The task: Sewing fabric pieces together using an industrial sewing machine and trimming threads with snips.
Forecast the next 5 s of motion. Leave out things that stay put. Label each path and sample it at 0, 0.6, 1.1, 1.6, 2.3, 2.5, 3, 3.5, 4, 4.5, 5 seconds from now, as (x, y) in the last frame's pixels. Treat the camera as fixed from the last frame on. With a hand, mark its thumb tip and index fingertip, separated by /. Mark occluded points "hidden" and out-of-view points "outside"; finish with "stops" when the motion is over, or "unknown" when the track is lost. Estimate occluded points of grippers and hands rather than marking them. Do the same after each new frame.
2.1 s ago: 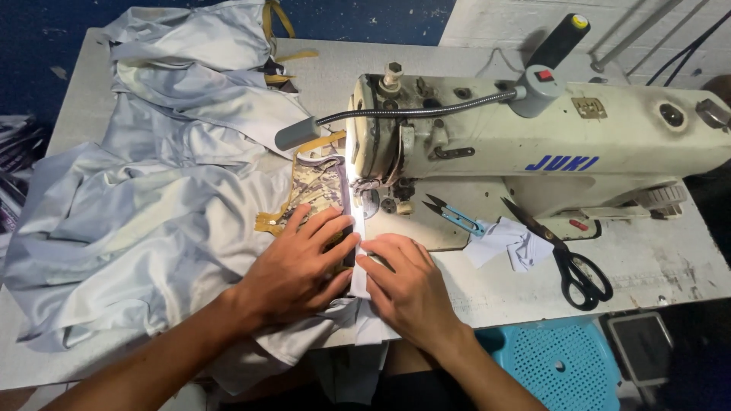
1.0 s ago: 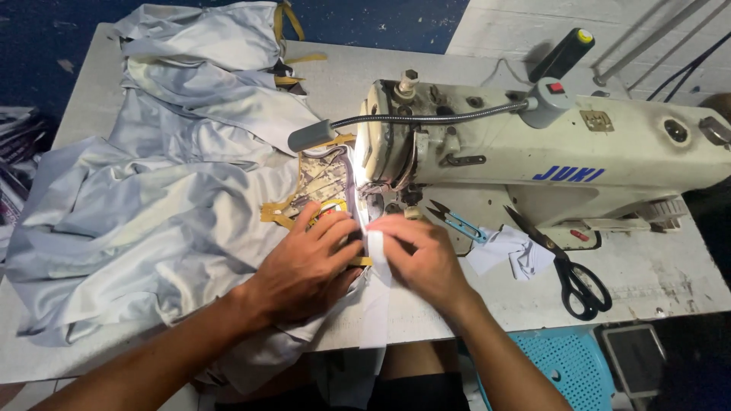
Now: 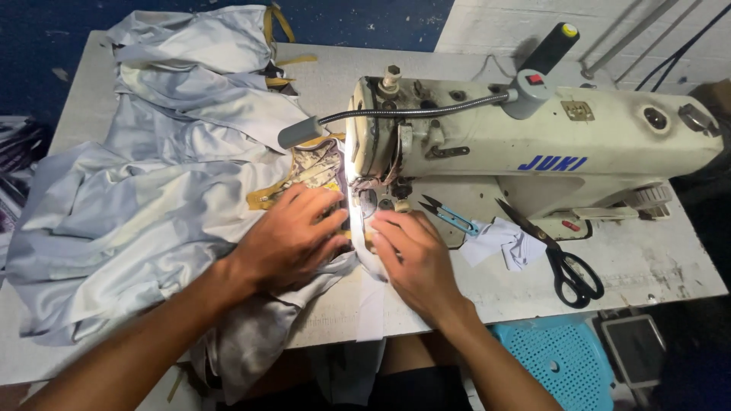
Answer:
pale grey garment with camouflage print and yellow trim: (188, 228) (178, 241) (177, 258) (178, 261) (176, 259) (191, 258) (220, 266) (194, 253) (199, 254) (239, 220) (190, 238)
white fabric binding strip: (364, 251) (375, 278) (375, 278) (375, 278) (375, 278) (375, 278) (440, 258) (426, 240) stops
light blue thread snips: (452, 217) (444, 217) (372, 269) (364, 281) (332, 276) (453, 267) (451, 254) (471, 276) stops
left hand: (341, 235)/(345, 212) (299, 166)/(289, 177) (300, 238)/(294, 233) (276, 268)/(278, 261) (267, 295)/(271, 287) (255, 361)/(238, 356) (238, 237)/(237, 216) (319, 242)/(303, 233) (321, 258)/(302, 263) (243, 217)/(233, 201) (366, 293)/(371, 275)
right hand: (373, 237)/(369, 232) (449, 222)/(450, 221) (357, 278)/(365, 262) (342, 298)/(350, 269) (331, 292)/(332, 271) (429, 276)/(438, 252) (440, 273)/(448, 267) (352, 271)/(357, 266) (361, 271)/(358, 268) (394, 266)/(381, 253) (350, 357)/(344, 344)

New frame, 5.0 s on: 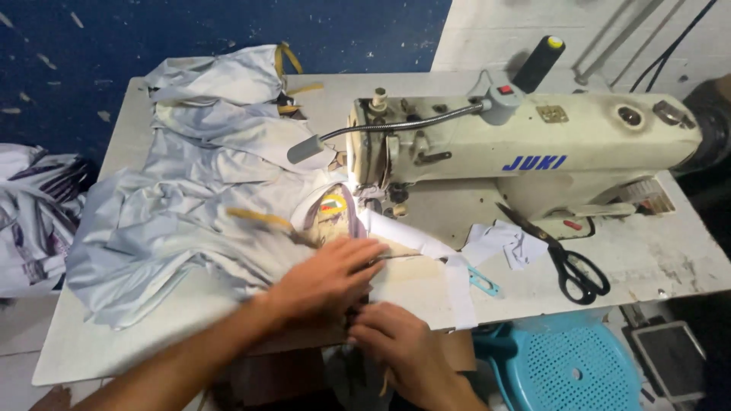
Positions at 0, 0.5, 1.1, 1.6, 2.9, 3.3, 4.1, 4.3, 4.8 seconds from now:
pale grey garment with camouflage print and yellow trim: (211, 240) (219, 240) (220, 240) (206, 245) (214, 233) (216, 231) (217, 228) (215, 228) (221, 228)
white fabric binding strip: (420, 241) (420, 241) (420, 241) (382, 264) (372, 269) (365, 272) (369, 262) (388, 237) (363, 265)
left hand: (367, 288)/(371, 272) (366, 276)/(372, 238) (370, 282)/(372, 238) (360, 285)/(365, 255) (348, 240)/(363, 223) (347, 258)/(364, 232) (340, 235)/(356, 223) (358, 255)/(361, 235) (356, 263)/(359, 234)
right hand: (352, 344)/(346, 333) (374, 345)/(364, 329) (394, 337)/(376, 308) (386, 270)/(393, 269) (375, 266)/(368, 259) (371, 277)/(366, 267) (373, 247)/(366, 242) (391, 219)/(383, 221) (371, 265)/(363, 255)

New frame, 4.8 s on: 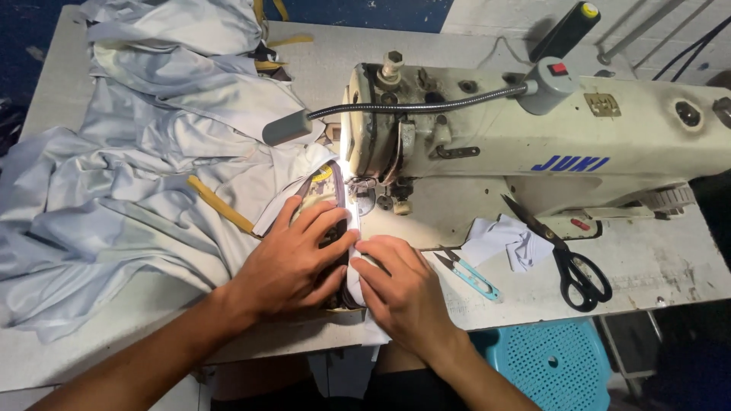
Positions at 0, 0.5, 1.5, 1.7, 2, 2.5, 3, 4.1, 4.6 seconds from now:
pale grey garment with camouflage print and yellow trim: (171, 228) (169, 217) (166, 215) (167, 214) (172, 210) (173, 214) (177, 202) (189, 210) (185, 216)
white fabric binding strip: (355, 274) (349, 256) (352, 259) (351, 251) (353, 241) (400, 219) (429, 212) (379, 246) (357, 276)
left hand: (346, 269)/(352, 235) (344, 244)/(350, 215) (327, 242)/(349, 224) (326, 231)/(348, 216) (332, 231)/(343, 221) (346, 255)/(354, 250) (303, 202)/(313, 197) (354, 276)/(358, 259) (353, 270)/(360, 284)
right hand: (364, 273)/(355, 261) (356, 251)/(349, 242) (357, 254)/(352, 250) (357, 243)/(352, 240) (362, 230)/(355, 225) (434, 205)/(436, 196) (360, 259)/(355, 253) (380, 293)/(380, 280) (397, 332)/(395, 315)

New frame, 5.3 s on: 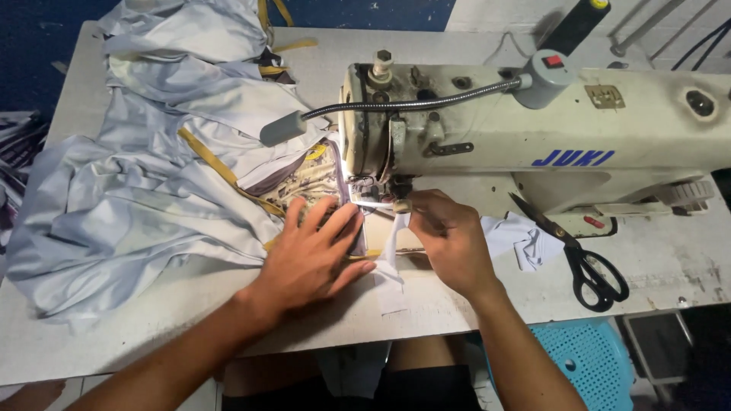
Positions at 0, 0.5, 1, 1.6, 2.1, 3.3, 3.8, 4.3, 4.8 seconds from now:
pale grey garment with camouflage print and yellow trim: (183, 217) (180, 216) (173, 213) (179, 212) (177, 209) (172, 206) (175, 200) (173, 205) (177, 208)
white fabric binding strip: (394, 228) (384, 234) (360, 248) (355, 246) (351, 238) (350, 237) (351, 228) (361, 229) (353, 239)
left hand: (368, 258)/(360, 216) (372, 290)/(361, 240) (364, 294)/(351, 257) (359, 289)/(344, 256) (354, 277)/(342, 243) (350, 263)/(350, 228) (349, 242)/(347, 212) (345, 245)/(338, 230) (326, 237)/(342, 225)
right hand: (413, 214)/(400, 209) (387, 231)/(374, 228) (374, 250)/(360, 248) (363, 254)/(358, 245) (360, 240)/(353, 236) (354, 257)/(349, 251) (354, 235)/(350, 231) (367, 225)/(359, 218) (359, 240)/(351, 232)

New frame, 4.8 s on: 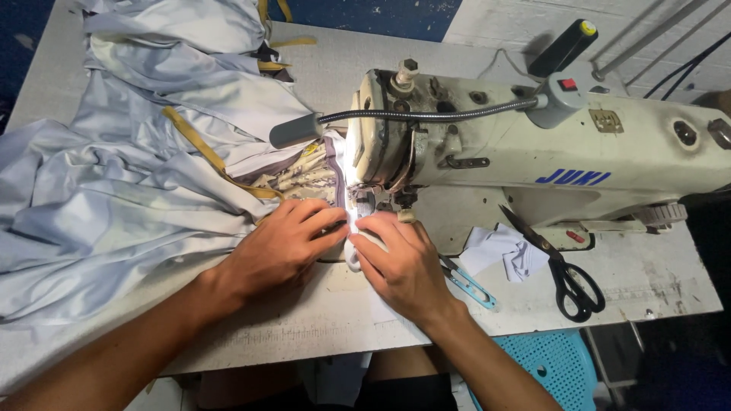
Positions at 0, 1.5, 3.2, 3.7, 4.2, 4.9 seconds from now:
pale grey garment with camouflage print and yellow trim: (166, 205) (154, 200) (152, 196) (149, 196) (128, 219) (115, 245)
white fabric binding strip: (352, 245) (359, 245) (359, 245) (359, 245) (359, 245) (311, 294)
light blue thread snips: (469, 284) (469, 284) (469, 284) (469, 284) (469, 284) (345, 302)
left hand: (323, 242)/(341, 231) (314, 218)/(350, 209) (324, 218)/(345, 204) (346, 219)/(341, 157) (305, 304)/(309, 254) (297, 337)/(299, 314)
right hand: (359, 247)/(351, 239) (546, 245)/(597, 219) (642, 241)/(680, 219) unknown

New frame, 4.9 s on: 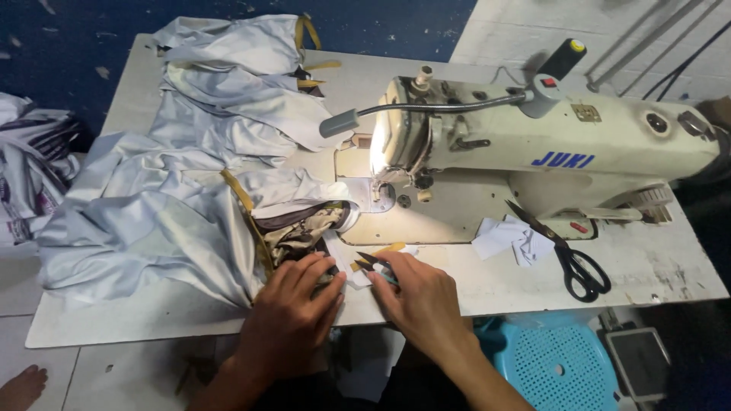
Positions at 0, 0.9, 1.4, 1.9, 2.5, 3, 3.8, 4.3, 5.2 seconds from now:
white fabric binding strip: (348, 265) (357, 289) (356, 280) (352, 281) (350, 279) (351, 278) (344, 256) (349, 263) (359, 275)
light blue thread snips: (379, 267) (410, 296) (387, 279) (377, 279) (368, 276) (366, 277) (462, 265) (472, 270) (472, 270)
left hand: (340, 295)/(342, 276) (371, 303)/(347, 294) (357, 301)/(347, 304) (357, 308)/(351, 303) (353, 306)/(349, 304) (354, 304)/(348, 307) outside (355, 241)/(354, 211) (355, 234)/(351, 226)
right hand: (377, 272)/(379, 257) (409, 310)/(409, 287) (386, 286)/(387, 268) (373, 286)/(373, 272) (361, 288)/(359, 270) (364, 283)/(360, 270) (445, 273)/(452, 245) (348, 351)/(345, 306) (377, 358)/(377, 331)

